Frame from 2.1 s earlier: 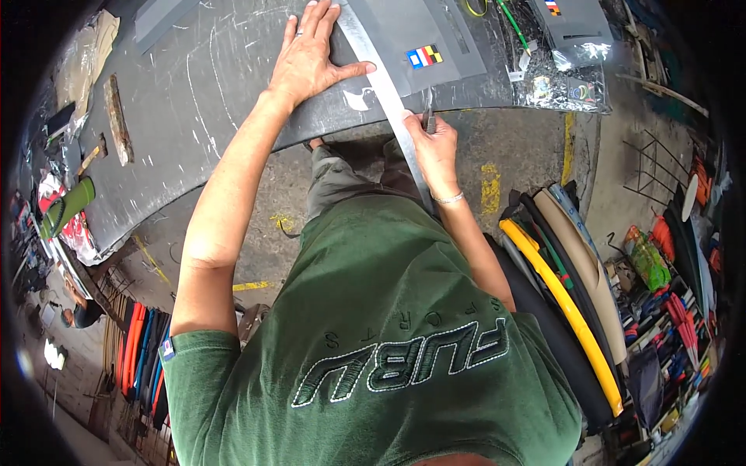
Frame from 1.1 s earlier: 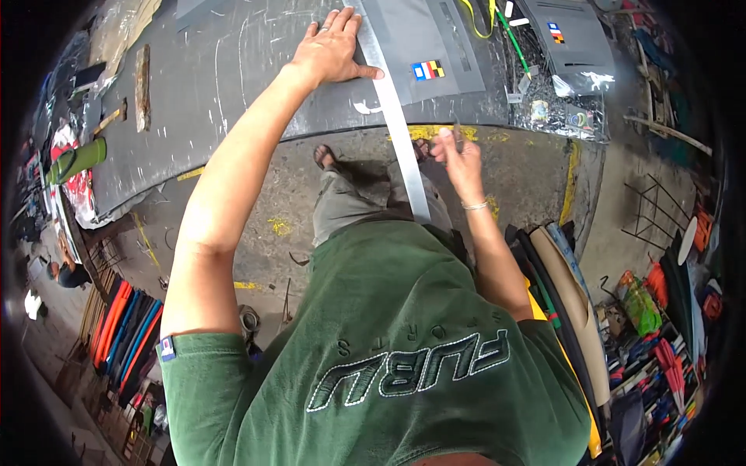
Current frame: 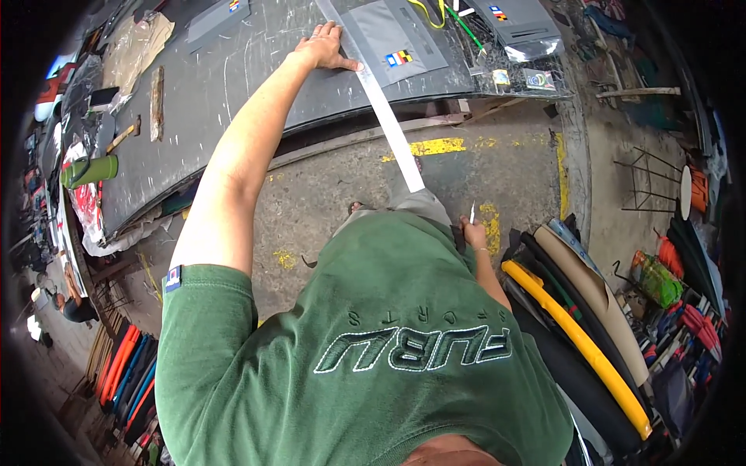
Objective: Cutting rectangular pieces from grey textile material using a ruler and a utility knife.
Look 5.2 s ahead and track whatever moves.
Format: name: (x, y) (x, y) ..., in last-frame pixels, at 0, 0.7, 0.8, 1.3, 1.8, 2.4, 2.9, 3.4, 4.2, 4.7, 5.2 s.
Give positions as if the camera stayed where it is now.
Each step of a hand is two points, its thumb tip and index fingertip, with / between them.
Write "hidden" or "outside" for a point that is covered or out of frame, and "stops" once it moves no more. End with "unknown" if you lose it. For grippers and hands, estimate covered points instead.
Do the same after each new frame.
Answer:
utility knife: (472, 217) (469, 211) (477, 199) (386, 57) (362, 42) (360, 43) (360, 41) (372, 61) (390, 91) (505, 96) (435, 75)
left hand: (362, 73)/(340, 25) (365, 74)/(343, 27) (363, 75)/(342, 28) (367, 76)/(344, 29) (368, 77)/(348, 32) (364, 71)/(346, 32) (370, 75)/(353, 35) (373, 75)/(355, 31) (366, 75)/(345, 35) stops
right hand: (463, 214)/(465, 223) (460, 211)/(463, 218) (466, 204)/(474, 200) (399, 77)/(399, 48) (374, 53)/(367, 30) (373, 55)/(365, 33) (373, 49)/(368, 30) (385, 73)/(376, 51) (403, 107)/(400, 80) (509, 99)/(519, 88) outside

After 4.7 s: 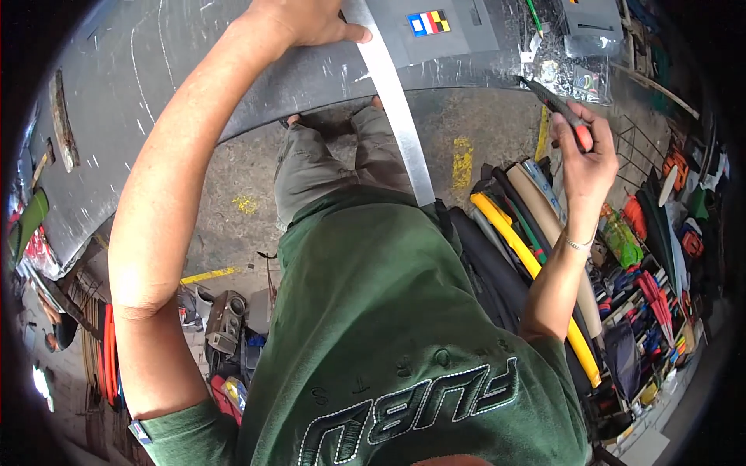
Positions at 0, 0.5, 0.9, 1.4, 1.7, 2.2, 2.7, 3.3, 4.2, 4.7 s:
long steel ruler: (385, 77) (387, 78) (388, 77) hidden hidden hidden (388, 81) (392, 80) (357, 65) (359, 30)
utility knife: (557, 108) (479, 57) (392, 24) (386, 25) (388, 27) (391, 29) (384, 30) (389, 25) (577, 87) (411, 122)
right hand: (563, 117)/(576, 105) outside outside outside outside outside outside outside (587, 125)/(577, 105) (402, 126)/(421, 128)

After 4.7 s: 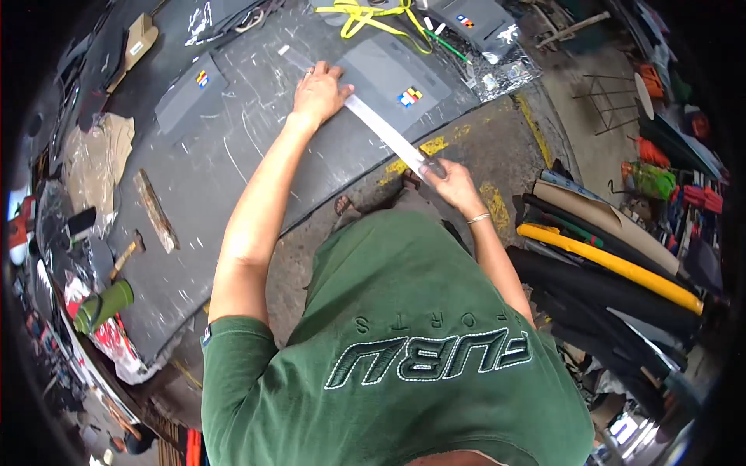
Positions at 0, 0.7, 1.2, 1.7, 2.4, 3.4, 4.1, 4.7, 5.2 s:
long steel ruler: (373, 120) (473, 126) (389, 123) (366, 130) (368, 123) (370, 125) (374, 131) (372, 124) (368, 127)
utility knife: (432, 167) (522, 221) (429, 171) (420, 181) (424, 153) stops
grey textile piece with flag patch: (390, 82) (374, 92) (394, 80) (388, 77) stops
left hand: (355, 91)/(340, 71) (339, 122)/(342, 103) (355, 120)/(334, 84) (352, 106)/(331, 77) (351, 107)/(334, 80) (354, 109)/(335, 80) (351, 116)/(332, 81) (352, 109)/(333, 71) (356, 115)/(335, 82)
right hand: (428, 170)/(441, 169) (509, 212)/(515, 223) (415, 168)/(424, 173) (407, 181)/(413, 185) (405, 161)/(411, 171) (406, 163)/(414, 171) (401, 161)/(409, 169) (399, 160)/(405, 168) (405, 162)/(412, 171)

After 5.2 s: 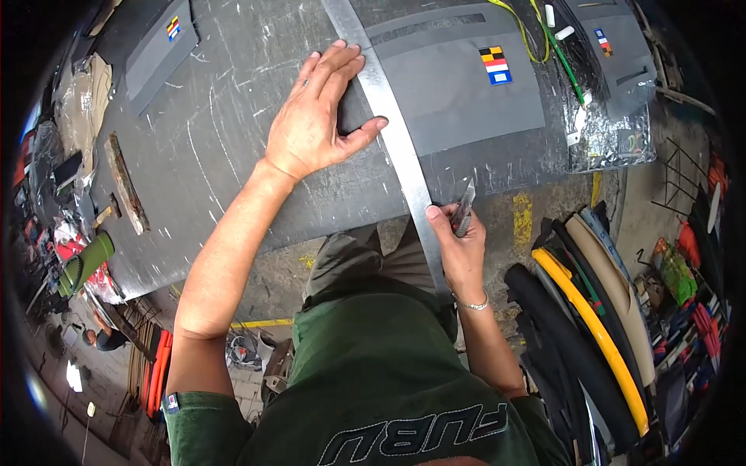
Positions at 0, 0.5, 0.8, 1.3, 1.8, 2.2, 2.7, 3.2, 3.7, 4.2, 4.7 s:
long steel ruler: (399, 144) (402, 146) (403, 151) (404, 150) (400, 144) (404, 138) (404, 142) (409, 154) (409, 160) stops
left hand: (385, 121)/(366, 60) (382, 119)/(367, 55) (385, 139)/(361, 61) (384, 142)/(359, 58) (354, 118)/(361, 64) (350, 92)/(370, 58) (350, 94)/(366, 57) (386, 112)/(361, 57) stops

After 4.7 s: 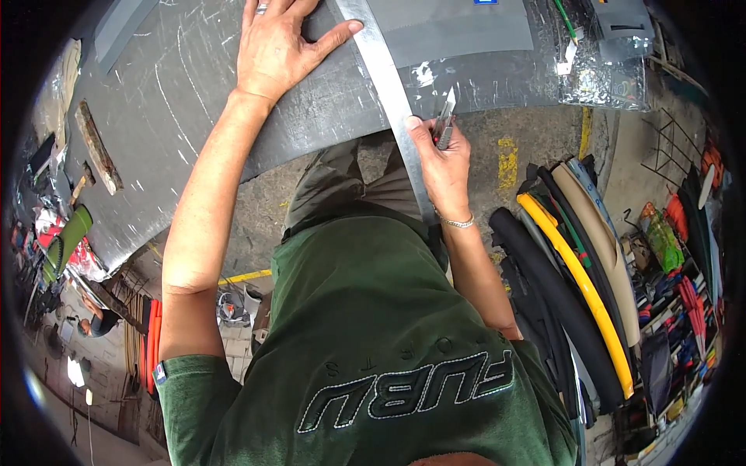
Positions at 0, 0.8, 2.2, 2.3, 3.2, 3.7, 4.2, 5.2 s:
long steel ruler: (387, 80) (380, 61) (385, 77) (386, 77) (387, 72) (383, 71) (385, 74) (387, 80)
left hand: (358, 32)/outside (365, 35)/outside (371, 37)/outside (373, 38)/outside (378, 46)/outside (377, 50)/outside (375, 44)/outside (330, 14)/outside

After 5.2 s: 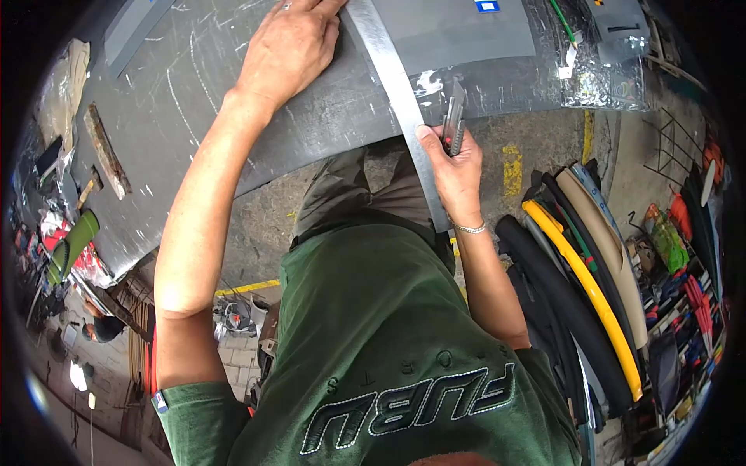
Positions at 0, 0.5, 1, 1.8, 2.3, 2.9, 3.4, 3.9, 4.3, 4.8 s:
long steel ruler: (397, 89) (394, 70) (393, 77) (399, 89) (398, 85) (394, 76) (397, 82) (397, 85) (400, 90) (404, 94)
left hand: (343, 24)/outside (349, 33)/outside (375, 37)/outside (379, 47)/outside (381, 44)/outside (384, 41)/outside (389, 48)/outside stops

